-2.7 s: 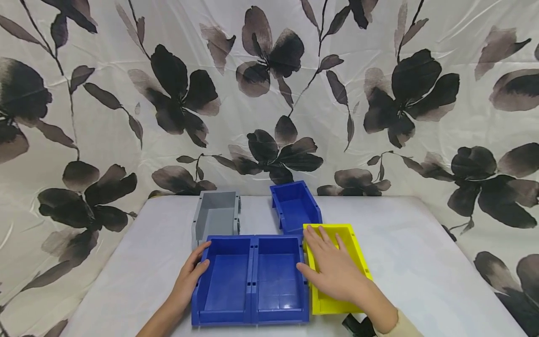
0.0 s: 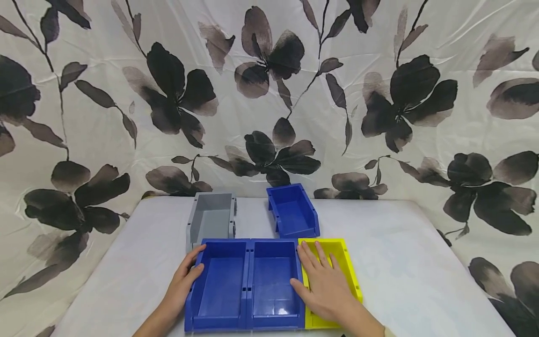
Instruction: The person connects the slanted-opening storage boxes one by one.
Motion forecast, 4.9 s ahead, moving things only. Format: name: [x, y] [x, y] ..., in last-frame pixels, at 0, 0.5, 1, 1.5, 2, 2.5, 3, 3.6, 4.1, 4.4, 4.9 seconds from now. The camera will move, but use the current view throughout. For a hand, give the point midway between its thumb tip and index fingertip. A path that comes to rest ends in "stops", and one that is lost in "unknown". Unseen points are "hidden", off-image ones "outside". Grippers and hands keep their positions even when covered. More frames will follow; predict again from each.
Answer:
blue storage box: [293, 211] [293, 211] [293, 211] [293, 211] [293, 211] [293, 211] [292, 212] [295, 210] [312, 199] [324, 200] [348, 217]
right hand: [287, 260] [287, 261] [286, 262] [296, 231] [299, 197] [303, 193] [298, 197] [299, 190] [317, 180] [331, 180] [355, 194]

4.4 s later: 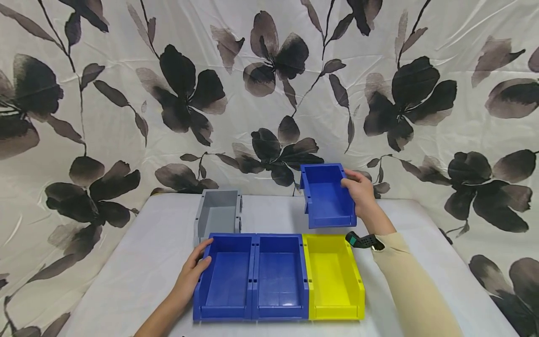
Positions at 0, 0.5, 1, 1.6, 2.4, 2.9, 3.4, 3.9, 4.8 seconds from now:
blue storage box: [328, 196] [350, 211] [371, 231] [386, 252] [388, 264] [386, 264] [386, 261] stops
right hand: [334, 178] [357, 191] [376, 208] [390, 227] [391, 238] [391, 242] [391, 239] stops

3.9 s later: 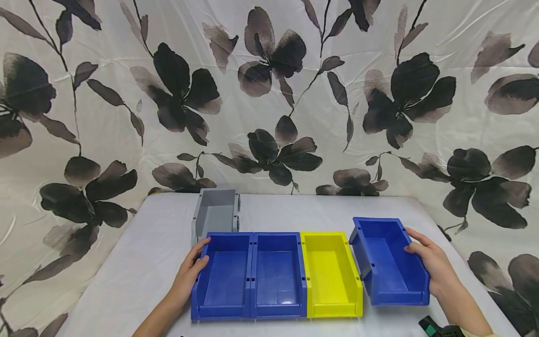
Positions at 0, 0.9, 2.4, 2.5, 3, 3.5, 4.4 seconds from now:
right hand: [393, 235] [394, 238] [389, 235] [387, 234] [390, 228] [354, 230] [336, 236]

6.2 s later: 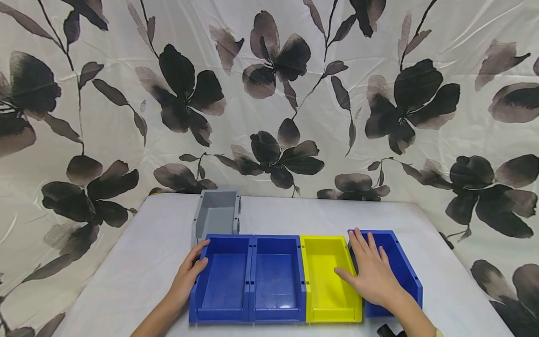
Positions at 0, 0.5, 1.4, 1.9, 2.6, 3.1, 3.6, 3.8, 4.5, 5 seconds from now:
right hand: [332, 248] [339, 242] [337, 243] [335, 248] [335, 249] [335, 246] [305, 216] [286, 205] [246, 191] [234, 192]

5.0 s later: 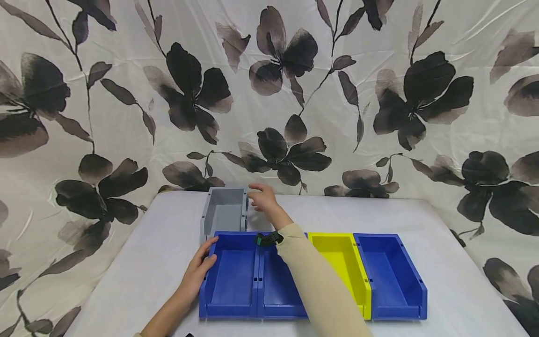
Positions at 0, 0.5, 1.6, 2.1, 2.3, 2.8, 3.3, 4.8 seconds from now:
gray storage box: [225, 212] [224, 211] [236, 205] [258, 191] [274, 187] [329, 196] [383, 209] [443, 244]
right hand: [241, 190] [240, 195] [249, 187] [271, 171] [284, 168] [330, 173] [381, 183] [436, 218]

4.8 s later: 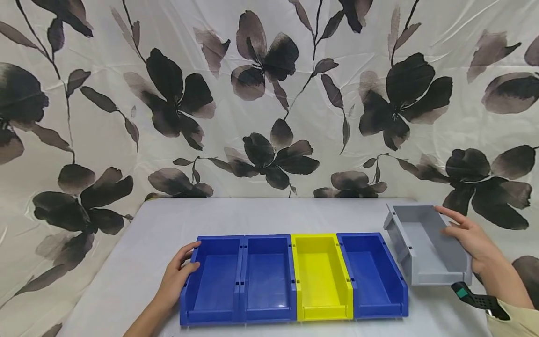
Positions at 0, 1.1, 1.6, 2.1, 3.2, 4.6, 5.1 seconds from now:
gray storage box: [428, 244] [423, 255] [423, 256] hidden [425, 257] [423, 259] hidden
right hand: [422, 217] [417, 226] [417, 227] unknown

